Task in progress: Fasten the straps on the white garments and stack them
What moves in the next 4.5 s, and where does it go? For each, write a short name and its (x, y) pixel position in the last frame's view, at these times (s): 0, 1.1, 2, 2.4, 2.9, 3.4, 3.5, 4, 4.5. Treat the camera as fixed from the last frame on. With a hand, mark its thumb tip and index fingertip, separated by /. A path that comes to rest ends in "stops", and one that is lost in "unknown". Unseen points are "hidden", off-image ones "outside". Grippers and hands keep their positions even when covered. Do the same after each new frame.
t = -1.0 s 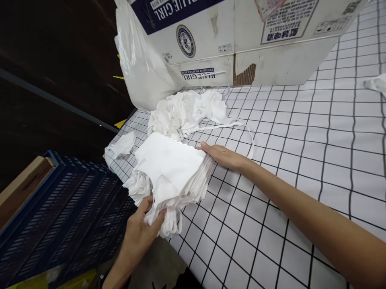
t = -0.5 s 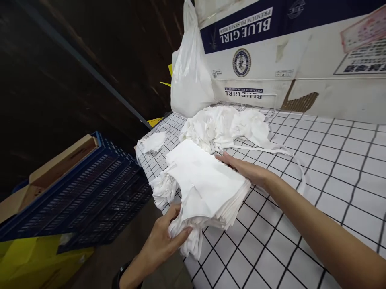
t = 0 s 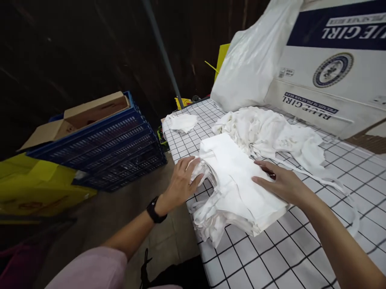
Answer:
white strapped camisole top: hidden hidden (258, 128) (296, 142) (311, 146) (377, 176) outside hidden outside
left hand: (203, 176)/(202, 163) (231, 166)/(236, 154) (259, 122)/(252, 122) (322, 131)/(307, 129) (338, 133)/(319, 129) outside/(369, 130) outside unknown
right hand: (254, 176)/(254, 164) (229, 182)/(234, 167) (305, 171)/(291, 166) (298, 148)/(290, 148) (324, 152)/(318, 150) outside outside unknown

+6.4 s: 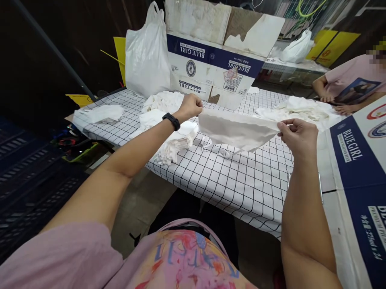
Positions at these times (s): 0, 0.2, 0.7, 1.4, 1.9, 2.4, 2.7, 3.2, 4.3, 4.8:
white strapped camisole top: (236, 131) (242, 132) (223, 174) (225, 173) (225, 160) (235, 139) (236, 138) (234, 142) (235, 130) (270, 136)
left hand: (199, 113)/(202, 112) (205, 115)/(208, 114) (189, 172)/(193, 172) (198, 162)/(203, 160) (191, 138)/(194, 136) (200, 122)/(202, 116) (197, 121)/(198, 124) (199, 129)/(195, 129) (194, 89)/(192, 90) (179, 69)/(164, 54)

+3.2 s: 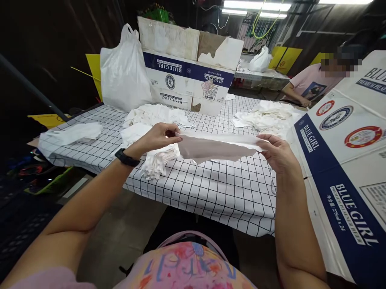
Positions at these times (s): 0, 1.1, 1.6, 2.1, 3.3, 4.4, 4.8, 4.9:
white strapped camisole top: (217, 148) (215, 138) (237, 138) (234, 212) (220, 162) (223, 159) (217, 158) (217, 156)
left hand: (183, 140)/(180, 140) (172, 105)/(170, 107) (151, 95)/(135, 84) (161, 158)/(155, 154) (201, 148)/(197, 145) (201, 139)/(192, 139) (199, 138)/(194, 136) (198, 137)/(192, 135)
right hand: (255, 142)/(257, 138) (263, 156)/(266, 153) unknown

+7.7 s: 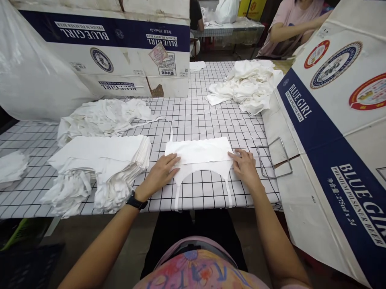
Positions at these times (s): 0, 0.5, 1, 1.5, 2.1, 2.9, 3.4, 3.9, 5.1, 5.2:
left hand: (178, 168)/(181, 160) (176, 179)/(178, 163) (177, 179)/(177, 167) (181, 156)/(179, 146) (219, 170)/(222, 156) (239, 175)/(240, 157) unknown
right hand: (238, 160)/(230, 154) (226, 163)/(228, 151) (224, 160)/(229, 149) (215, 155)/(222, 145) (225, 172)/(227, 160) (230, 214)/(228, 214) (254, 259)/(245, 241) (264, 250)/(254, 230) (220, 164)/(220, 168) (219, 164)/(219, 167)

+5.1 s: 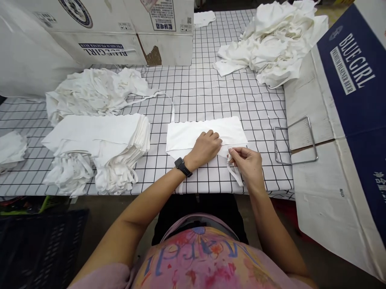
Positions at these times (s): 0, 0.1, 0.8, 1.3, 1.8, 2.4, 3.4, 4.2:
white strapped camisole top: (206, 136) (206, 136) (205, 135) (205, 135) (205, 135) (205, 137) (207, 143) (202, 149)
left hand: (220, 144)/(218, 146) (219, 143)/(217, 147) (220, 143)/(219, 145) (220, 140)/(220, 143) (219, 140)/(218, 146) (220, 139)/(217, 146) (180, 164)/(183, 162) (179, 188)/(187, 180)
right hand: (228, 148)/(228, 152) (227, 147)/(226, 151) (224, 141)/(223, 144) (226, 141)/(225, 145) (224, 141)/(226, 148) (222, 147)/(226, 153) (231, 190)/(231, 190) (188, 228)/(189, 233)

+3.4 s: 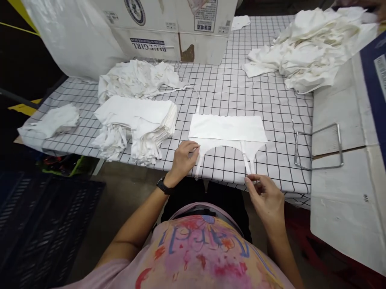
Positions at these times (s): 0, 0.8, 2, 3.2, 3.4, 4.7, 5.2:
white strapped camisole top: (228, 133) (223, 138) (222, 139) (227, 131) stops
left hand: (200, 149)/(202, 148) (195, 170)/(202, 166) (210, 191)/(210, 192) (208, 137)/(210, 139) (209, 134)/(210, 137) (211, 134)/(211, 139) (211, 134)/(210, 142)
right hand: (245, 178)/(245, 180) (202, 203)/(200, 209) (213, 186)/(210, 187) (214, 139)/(214, 144) (211, 137)/(212, 143) (214, 134)/(214, 139) (212, 136)/(213, 141)

